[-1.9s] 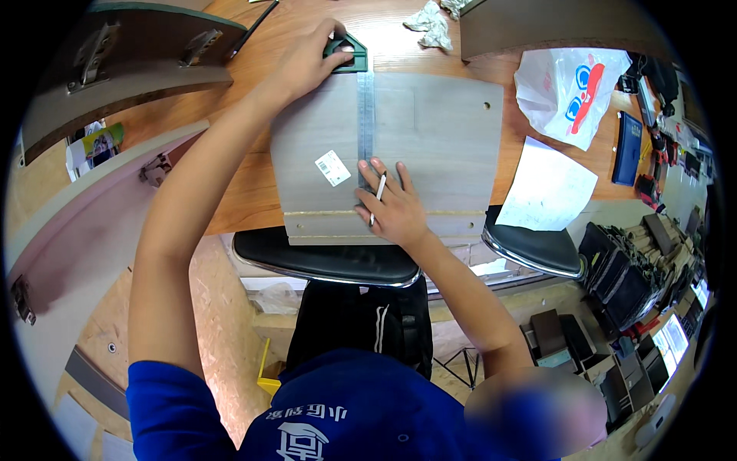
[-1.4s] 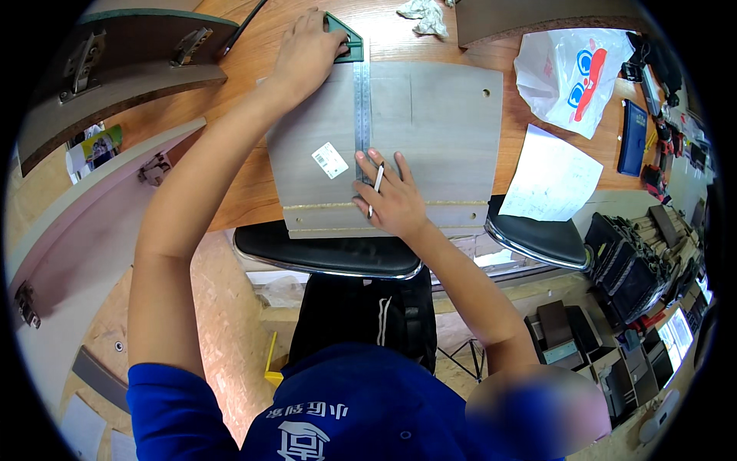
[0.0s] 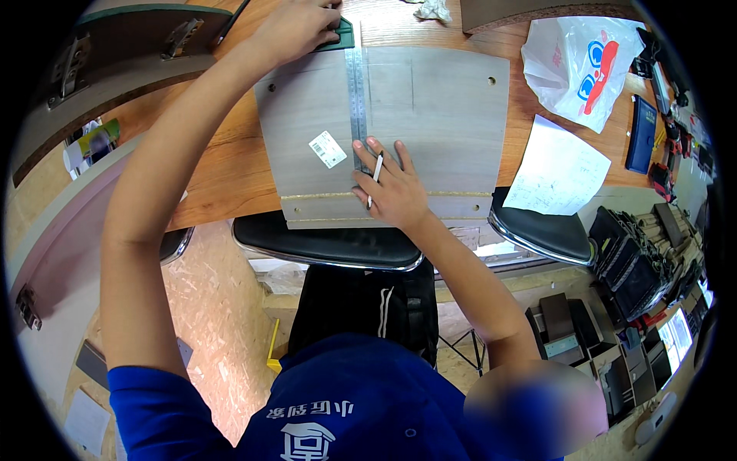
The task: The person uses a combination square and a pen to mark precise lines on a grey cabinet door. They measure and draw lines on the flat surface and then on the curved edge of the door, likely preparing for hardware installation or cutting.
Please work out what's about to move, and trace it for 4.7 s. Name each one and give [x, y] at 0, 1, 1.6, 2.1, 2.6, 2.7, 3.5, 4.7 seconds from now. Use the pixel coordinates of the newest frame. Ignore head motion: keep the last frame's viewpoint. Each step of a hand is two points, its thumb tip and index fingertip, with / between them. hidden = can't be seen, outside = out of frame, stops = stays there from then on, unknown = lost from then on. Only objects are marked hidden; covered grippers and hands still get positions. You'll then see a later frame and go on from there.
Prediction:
white pen: [375, 179] [378, 169] [384, 154] [384, 143] [384, 140] [384, 140] [385, 137] [388, 134]
right hand: [360, 190]/[360, 178] [360, 197]/[356, 166] [366, 186]/[360, 154] [365, 178]/[359, 145] [366, 174]/[359, 142] unknown

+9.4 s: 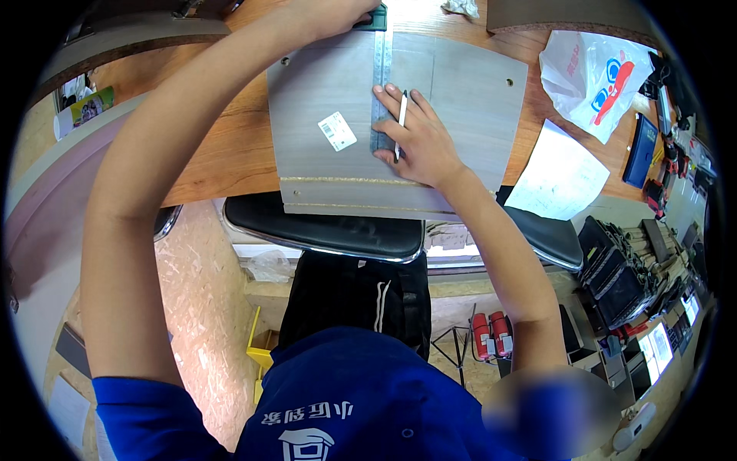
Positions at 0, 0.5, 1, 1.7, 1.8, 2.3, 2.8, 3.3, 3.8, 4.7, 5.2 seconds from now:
white pen: [401, 122] [401, 126] [401, 128] [401, 128] [401, 129] [400, 129] [400, 129] [400, 129] [400, 129] [400, 128] [392, 134]

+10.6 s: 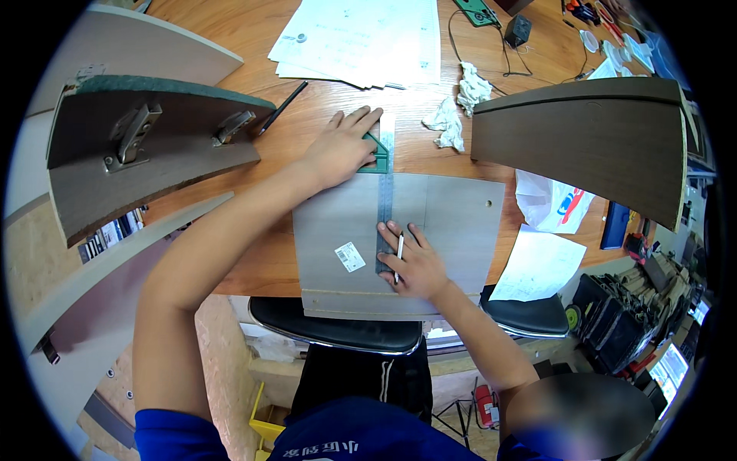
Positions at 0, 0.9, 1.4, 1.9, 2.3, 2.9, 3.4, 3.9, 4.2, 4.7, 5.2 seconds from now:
combination square with green head: [386, 188] [382, 186] [364, 186] [370, 186] [378, 185] [378, 184] [330, 195] [296, 251] [310, 208] [381, 177] [385, 186]
white pen: [398, 255] [401, 255] [436, 257] [436, 252] stops
left hand: [370, 161]/[363, 152] [365, 161]/[360, 152] [361, 174]/[348, 146] [368, 172]/[355, 147] [367, 158]/[359, 148] [360, 149]/[359, 141] [298, 195]/[286, 195] [273, 264]/[265, 269] [281, 210]/[273, 209] [360, 146]/[361, 137] [391, 194]/[393, 157]
right hand: [386, 276]/[385, 259] [386, 270]/[387, 261] [416, 260]/[414, 252] [413, 255]/[420, 236] stops

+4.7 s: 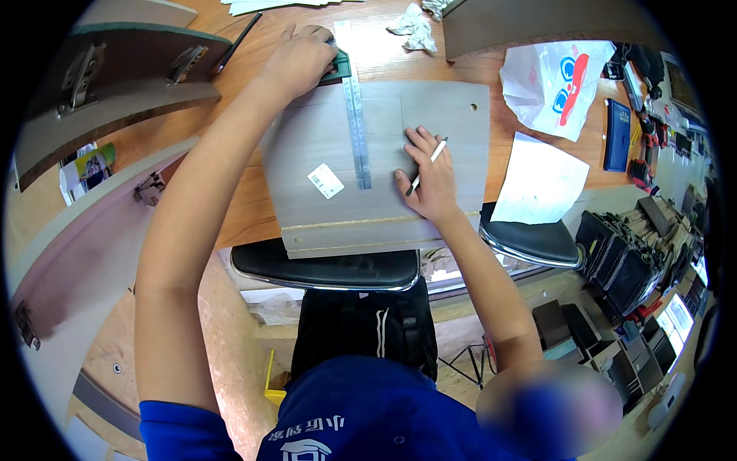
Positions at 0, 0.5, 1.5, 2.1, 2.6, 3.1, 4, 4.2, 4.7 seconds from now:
combination square with green head: [352, 96] [356, 100] [349, 101] [369, 111] [374, 95] [368, 118] [347, 111] stops
white pen: [428, 165] [425, 165] [422, 165] [426, 163] [437, 156] [434, 163] [400, 169] [399, 168] [404, 157]
left hand: [325, 67]/[325, 58] [363, 109]/[360, 69] [355, 123]/[339, 78] [370, 125]/[355, 81] [381, 117]/[369, 72] [369, 131]/[357, 82] [346, 143]/[344, 82] stops
right hand: [399, 172]/[407, 147] [397, 174]/[404, 149] [395, 174]/[400, 151] [403, 164]/[407, 141] [412, 156]/[416, 135] [409, 168]/[412, 151] [389, 168]/[390, 146] [388, 168]/[390, 145] [389, 149]/[387, 132]

